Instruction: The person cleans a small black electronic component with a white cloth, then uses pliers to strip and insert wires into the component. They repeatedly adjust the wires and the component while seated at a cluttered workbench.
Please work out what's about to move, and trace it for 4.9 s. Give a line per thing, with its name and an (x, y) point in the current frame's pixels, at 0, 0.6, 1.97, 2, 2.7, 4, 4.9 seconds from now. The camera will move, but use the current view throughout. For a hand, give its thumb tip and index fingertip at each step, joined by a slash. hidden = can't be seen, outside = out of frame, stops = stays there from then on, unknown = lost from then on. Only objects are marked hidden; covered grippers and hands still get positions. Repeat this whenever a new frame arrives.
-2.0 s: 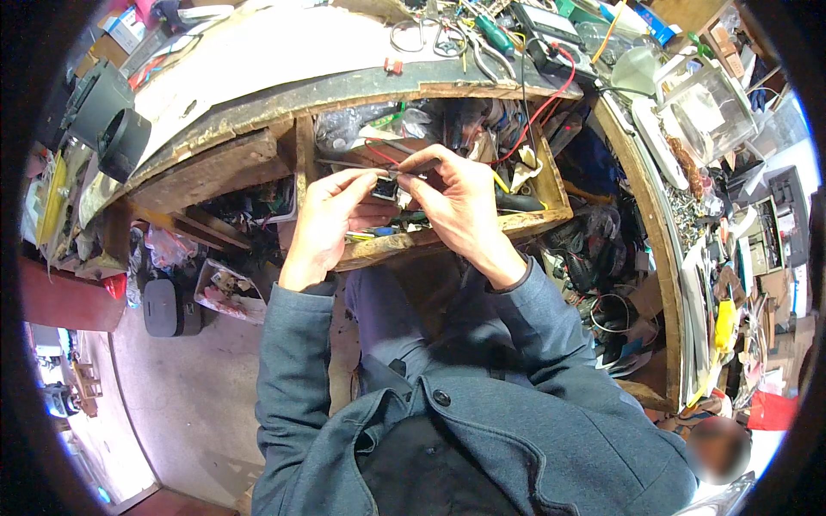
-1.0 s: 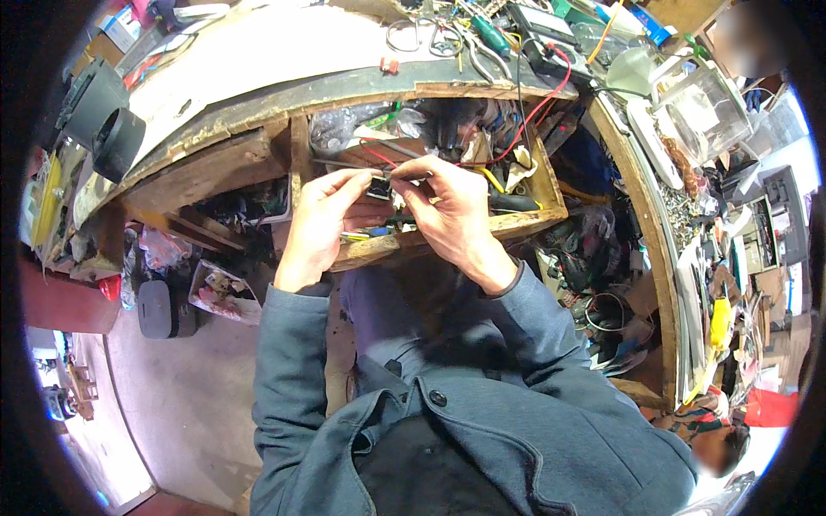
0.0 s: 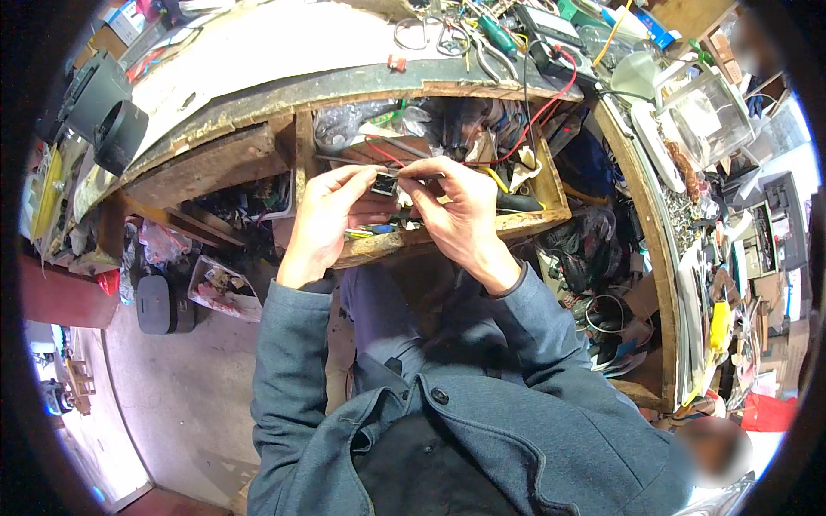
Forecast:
metal tweezers: (419, 179) (423, 175) (417, 178) (417, 178) (418, 179) (419, 180) (448, 166)
right hand: (404, 187)/(406, 171) (409, 181)/(410, 170) (405, 186)/(406, 171) (405, 186)/(406, 172) (405, 183)/(408, 171) (405, 182)/(409, 170) (448, 167)/(463, 162)

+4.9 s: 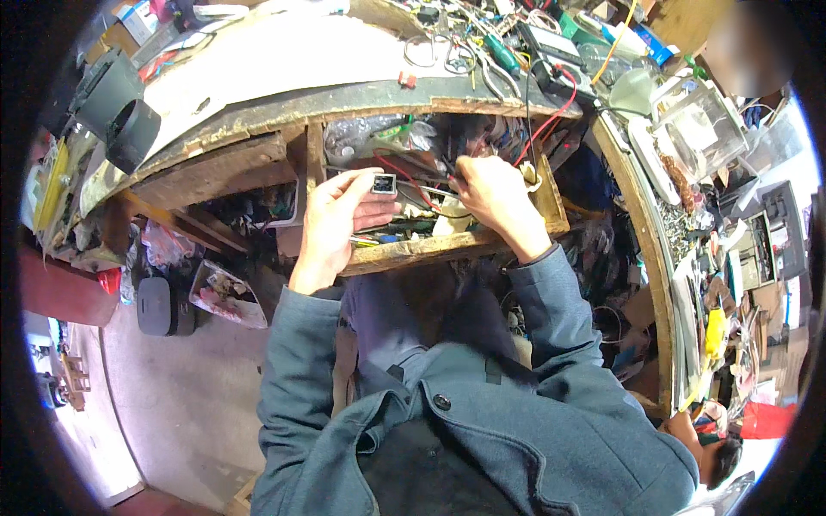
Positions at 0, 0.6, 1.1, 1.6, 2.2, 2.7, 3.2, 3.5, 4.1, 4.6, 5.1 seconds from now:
red rocker switch cap: (408, 80) (409, 78) (388, 146) (388, 175) (386, 178) (386, 179) (388, 183) (387, 181) (389, 182) (385, 179) (378, 179)
metal tweezers: (454, 179) (417, 96) (416, 144) (415, 199) (413, 200) (413, 201) (415, 202) hidden hidden hidden hidden
left hand: (367, 173)/(382, 174) (363, 168)/(379, 169) (382, 189)/(387, 168) (385, 188)/(390, 171) (387, 189)/(389, 171) (388, 191)/(390, 173) (388, 191)/(391, 175) (388, 190)/(391, 173) (382, 185)/(388, 175) (380, 184)/(387, 175) (374, 184)/(381, 175)
right hand: (455, 181)/(469, 176) (404, 76)/(411, 72) (399, 153)/(392, 139) (396, 183)/(387, 165) (394, 183)/(389, 168) (396, 183)/(391, 169) (398, 187)/(392, 174) (397, 189)/(392, 176) (394, 192)/(390, 178) (390, 184)/(387, 176) (386, 185)/(384, 176)

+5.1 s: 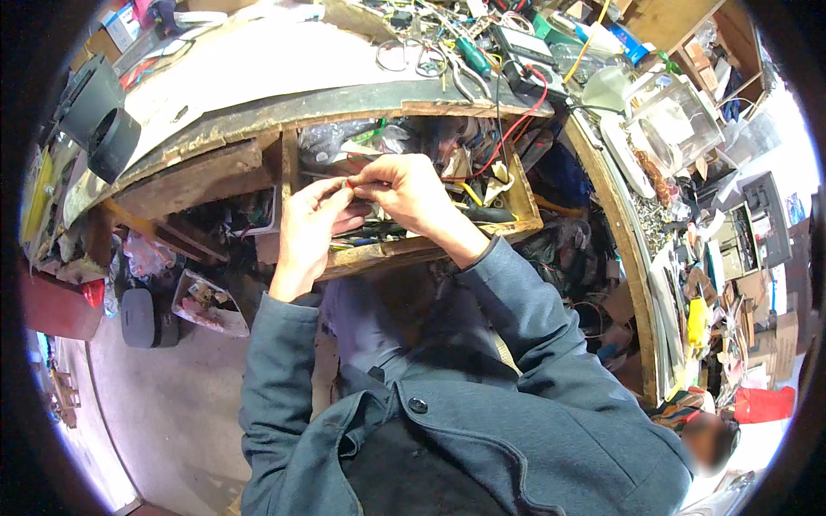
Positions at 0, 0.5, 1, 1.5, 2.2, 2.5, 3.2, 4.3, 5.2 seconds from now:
small black switch housing: (348, 186) (353, 187) (350, 190) (355, 192) (353, 199) (354, 203) (354, 202) (349, 190) (350, 188)
red rocker switch cap: (351, 183) (352, 186) (354, 189) (355, 193) (357, 199) (358, 201) hidden (354, 189) (356, 188)

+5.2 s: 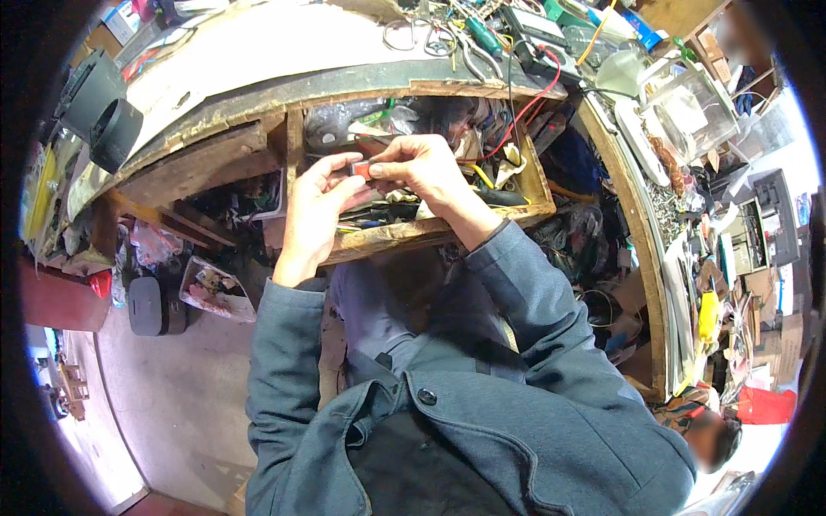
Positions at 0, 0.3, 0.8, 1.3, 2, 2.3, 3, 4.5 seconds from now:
small black switch housing: (356, 170) (353, 164) (345, 165) (345, 165) (344, 157) (341, 160) (351, 164) (344, 166)
metal tweezers: hidden hidden hidden (431, 92) (438, 64) stops
red and black multimeter probes: hidden (380, 163) (380, 163) (380, 163) (380, 163) (383, 145) (484, 163) (473, 146)
left hand: (360, 176)/(360, 155) (354, 166)/(353, 152) (350, 161)/(351, 153) (354, 168)/(344, 151) (349, 169)/(341, 141) (344, 170)/(338, 142) (358, 178)/(347, 159) (353, 177)/(338, 164)
right hand: (373, 170)/(373, 165) (391, 150)/(387, 150) (439, 173)/(452, 163) (435, 107)/(446, 107) (432, 164)/(429, 152) (430, 161)/(424, 148) (432, 152)/(440, 135) (402, 161)/(397, 157)

